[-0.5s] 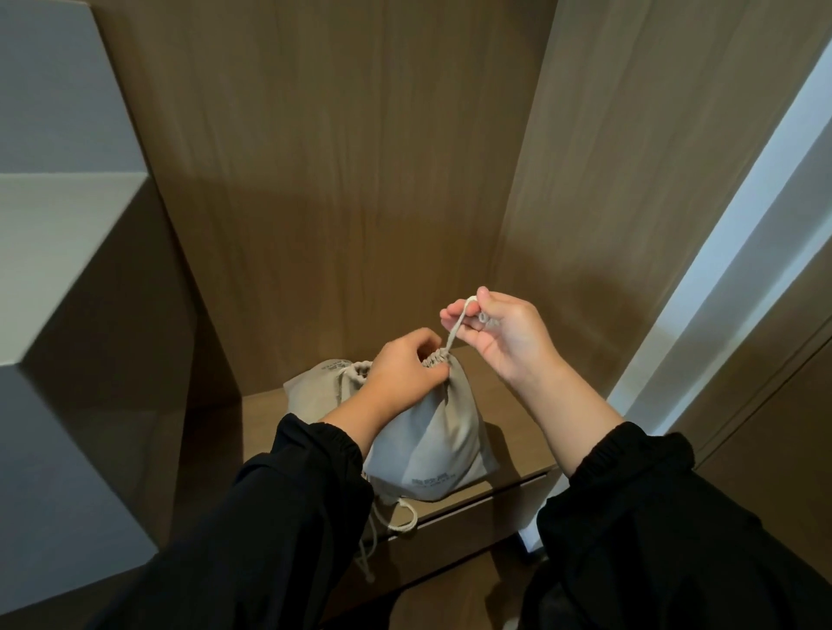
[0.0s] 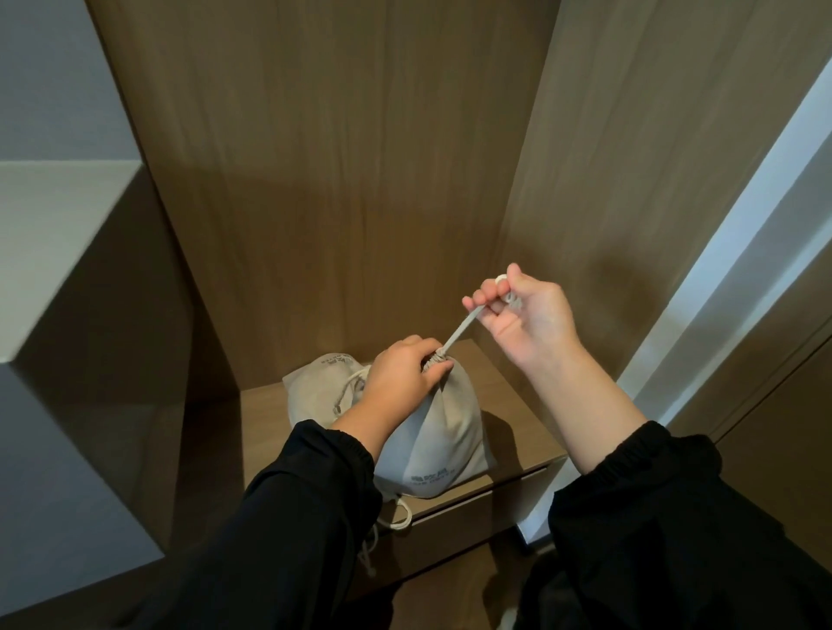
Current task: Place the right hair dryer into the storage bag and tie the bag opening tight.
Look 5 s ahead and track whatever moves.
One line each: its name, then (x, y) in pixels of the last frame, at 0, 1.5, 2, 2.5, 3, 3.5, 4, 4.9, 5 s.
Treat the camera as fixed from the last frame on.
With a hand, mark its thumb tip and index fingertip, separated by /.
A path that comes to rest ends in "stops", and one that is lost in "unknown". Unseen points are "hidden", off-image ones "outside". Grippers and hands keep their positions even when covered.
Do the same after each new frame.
beige drawstring storage bag: (435, 433) (440, 434) (439, 432) (443, 436) (448, 429) (450, 430) (442, 433) (456, 374) (463, 388)
left hand: (449, 359)/(442, 361) (427, 363)/(421, 359) (399, 389)/(413, 406) (410, 362)/(421, 381) (368, 343)/(389, 350) (367, 350)/(382, 355) (372, 348)/(394, 366) (428, 408)/(426, 412) (430, 402)/(428, 405)
right hand: (504, 270)/(499, 284) (477, 354)/(475, 355) (482, 351)/(483, 355) (490, 361)/(482, 369) (534, 356)/(525, 352) (552, 358)/(543, 351) (468, 376)/(450, 327) (506, 352)/(498, 363) (515, 377)/(494, 380)

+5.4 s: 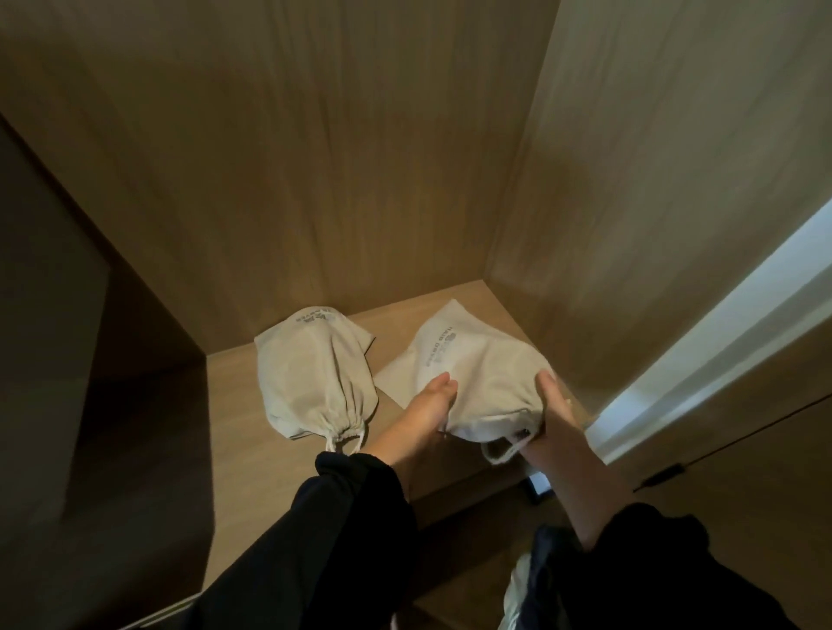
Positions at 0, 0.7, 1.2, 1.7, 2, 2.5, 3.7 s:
beige drawstring storage bag: (471, 370) (445, 337) (443, 350) stops
left hand: (454, 379)/(449, 373) (434, 371)/(427, 349) (412, 425)/(403, 410) (397, 426)/(410, 419) (364, 419)/(382, 414) (347, 491)/(341, 499) (345, 463)/(349, 410)
right hand: (530, 370)/(510, 376) (465, 374)/(462, 374) (508, 412)/(509, 421) (535, 400)/(534, 407) (525, 421)/(513, 391) (411, 471)/(405, 456) (430, 465)/(418, 432)

